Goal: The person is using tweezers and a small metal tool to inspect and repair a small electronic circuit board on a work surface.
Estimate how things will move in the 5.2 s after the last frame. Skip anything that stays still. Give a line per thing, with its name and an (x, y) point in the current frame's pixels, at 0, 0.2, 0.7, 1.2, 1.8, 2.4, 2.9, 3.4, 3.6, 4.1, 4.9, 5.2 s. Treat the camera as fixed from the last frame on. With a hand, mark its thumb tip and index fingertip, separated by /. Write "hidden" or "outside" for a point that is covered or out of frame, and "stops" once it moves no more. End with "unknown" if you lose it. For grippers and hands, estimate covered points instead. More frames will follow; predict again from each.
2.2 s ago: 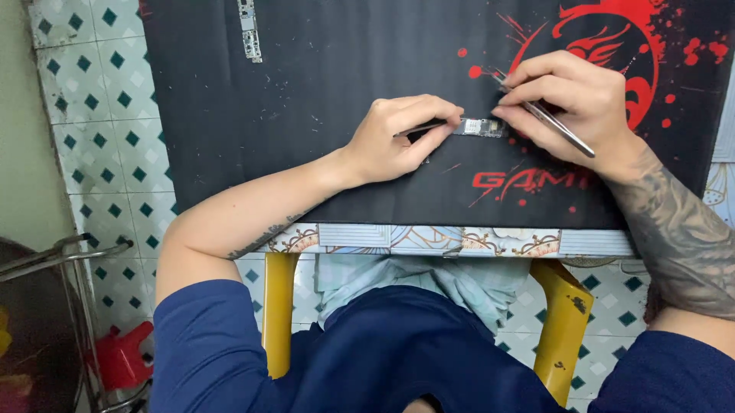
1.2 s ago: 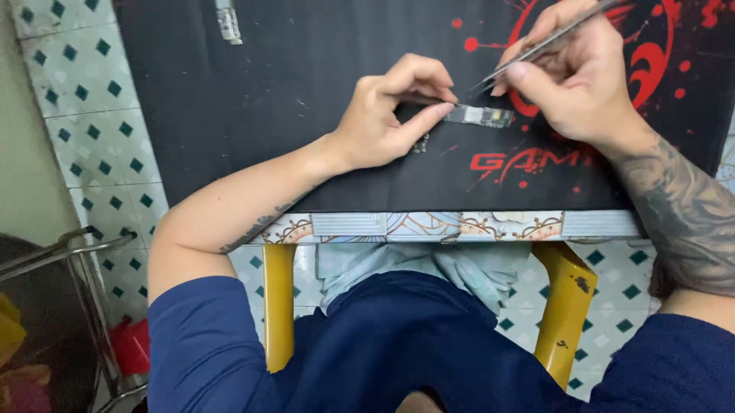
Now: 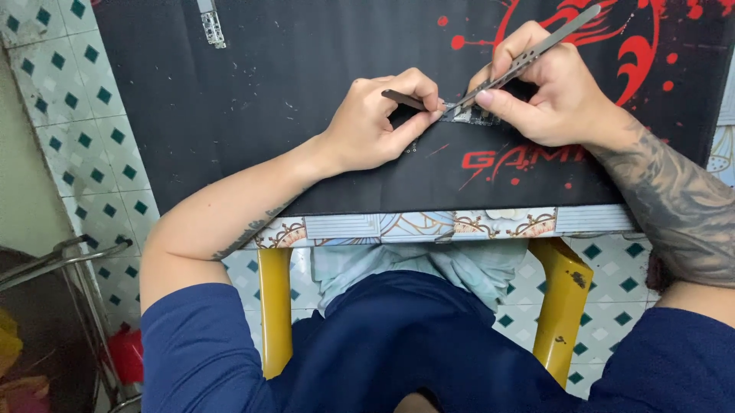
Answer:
silver metal tweezers: (525, 60) (520, 62) (519, 61) (521, 60) (526, 52) (514, 56) (516, 62) (517, 62) (517, 62) (559, 31) (513, 71) (519, 69)
left hand: (435, 109)/(429, 111) (433, 109)/(428, 111) (433, 109)/(428, 111) (433, 110)/(425, 112) (432, 109)/(426, 114) (435, 108)/(427, 112) (433, 109)/(423, 110) (432, 109)/(424, 110) (429, 109)/(424, 110) (437, 116)/(432, 116) (443, 123)/(431, 116) (444, 122)/(428, 114)
right hand: (478, 96)/(503, 76) (477, 98)/(499, 75) (475, 96)/(498, 73) (475, 96)/(498, 70) (480, 85)/(500, 63) (481, 89)/(495, 69) (475, 98)/(497, 81) (475, 95)/(495, 82) (476, 93)/(496, 79) (500, 45)/(527, 27) (461, 106)/(489, 85) (460, 108)/(482, 97)

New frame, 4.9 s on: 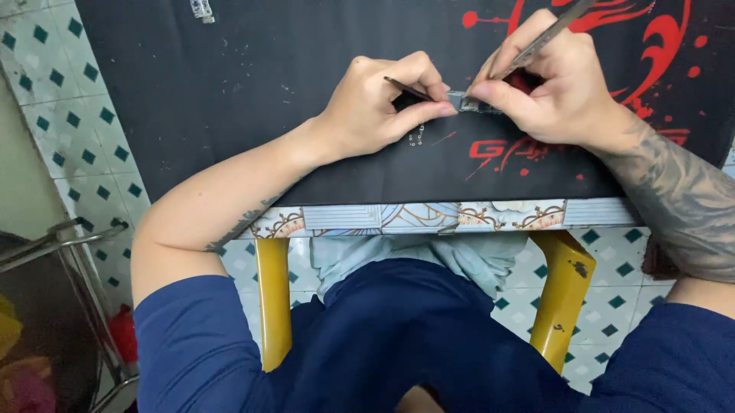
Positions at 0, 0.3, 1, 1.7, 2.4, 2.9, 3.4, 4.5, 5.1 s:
silver metal tweezers: (531, 52) (537, 50) (532, 53) (533, 48) (581, 49) (540, 45) (571, 84) (551, 90) (579, 65)
thin black metal tool: (411, 91) (413, 89) (413, 86) (413, 85) (412, 91) (425, 141) (405, 76) stops
L-shaped circuit board: (463, 102) (463, 101) (460, 100) (468, 102) (472, 101) (459, 82) (451, 96) stops
left hand: (452, 109)/(439, 101) (453, 108)/(436, 99) (453, 109)/(431, 100) (452, 109)/(430, 100) (450, 110)/(433, 102) (461, 170)/(456, 155) (451, 93)/(437, 84) (448, 85)/(434, 77) (448, 89)/(433, 83)
right hand: (471, 89)/(504, 67) (470, 92)/(496, 80) (469, 89)/(492, 83) (472, 83)/(493, 76) (519, 15)/(513, 32) (476, 63)/(498, 30) (527, 59)/(499, 59) (475, 101)/(509, 108) (524, 25)/(512, 35)

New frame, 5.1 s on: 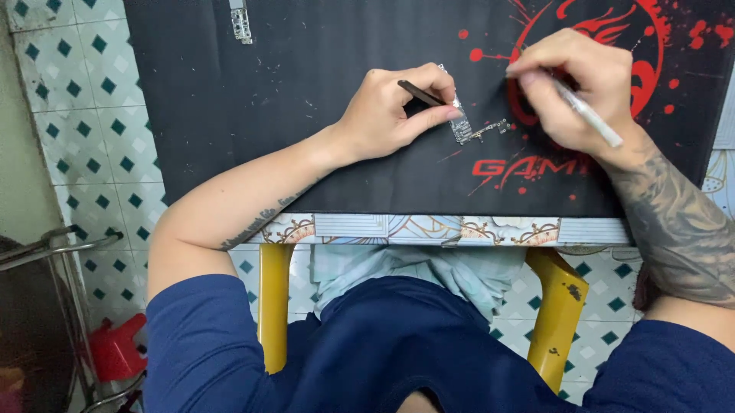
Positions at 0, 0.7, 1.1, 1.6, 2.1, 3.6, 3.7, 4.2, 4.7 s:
silver metal tweezers: (571, 98) (539, 84) (536, 83) (528, 87) (518, 99) (582, 85) (579, 92) (565, 109) (563, 110)
thin black metal tool: (423, 95) (418, 98) (419, 108) (413, 137) (420, 153) (427, 133) (422, 135) (419, 129) (419, 128)
L-shaped circuit board: (459, 120) (471, 105) (472, 103) (470, 113) (466, 124) (475, 128) stops
left hand: (458, 111)/(446, 106) (455, 107)/(446, 105) (446, 101)/(450, 104) (450, 114)/(447, 122) (429, 118)/(439, 140) (458, 137)/(450, 138) (456, 134)/(443, 137) (445, 127)/(445, 134) (443, 123)/(446, 134)
right hand: (524, 63)/(513, 70) (483, 117)/(493, 83) (484, 110)/(487, 86) (483, 128)/(493, 107) (472, 130)/(481, 109) (504, 102)/(531, 91) (500, 110)/(533, 106) (492, 127)/(527, 129) (491, 128)/(529, 128)

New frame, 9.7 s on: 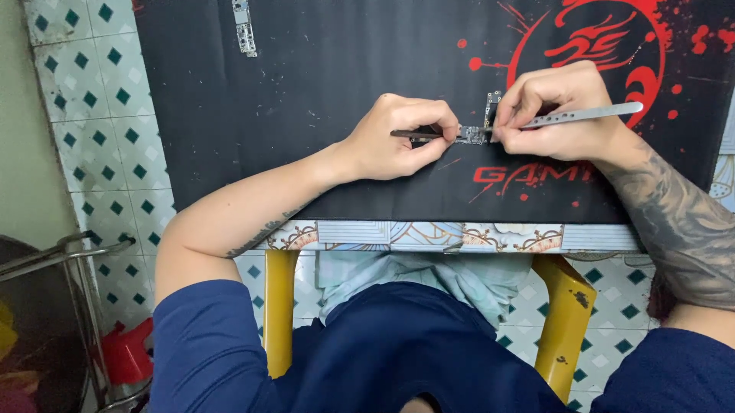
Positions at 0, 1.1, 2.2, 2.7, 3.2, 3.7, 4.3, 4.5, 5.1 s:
silver metal tweezers: (563, 117) (562, 118) (564, 115) (563, 116) (565, 115) (567, 112) (561, 96) (576, 102) (561, 122)
right hand: (492, 131)/(522, 137) (491, 133)/(527, 138) (494, 127)/(525, 134) (491, 129)/(525, 134) (494, 130)/(526, 134) (492, 126)/(525, 130) (494, 93)/(507, 88) (494, 111)/(512, 111) (488, 137)/(502, 142)

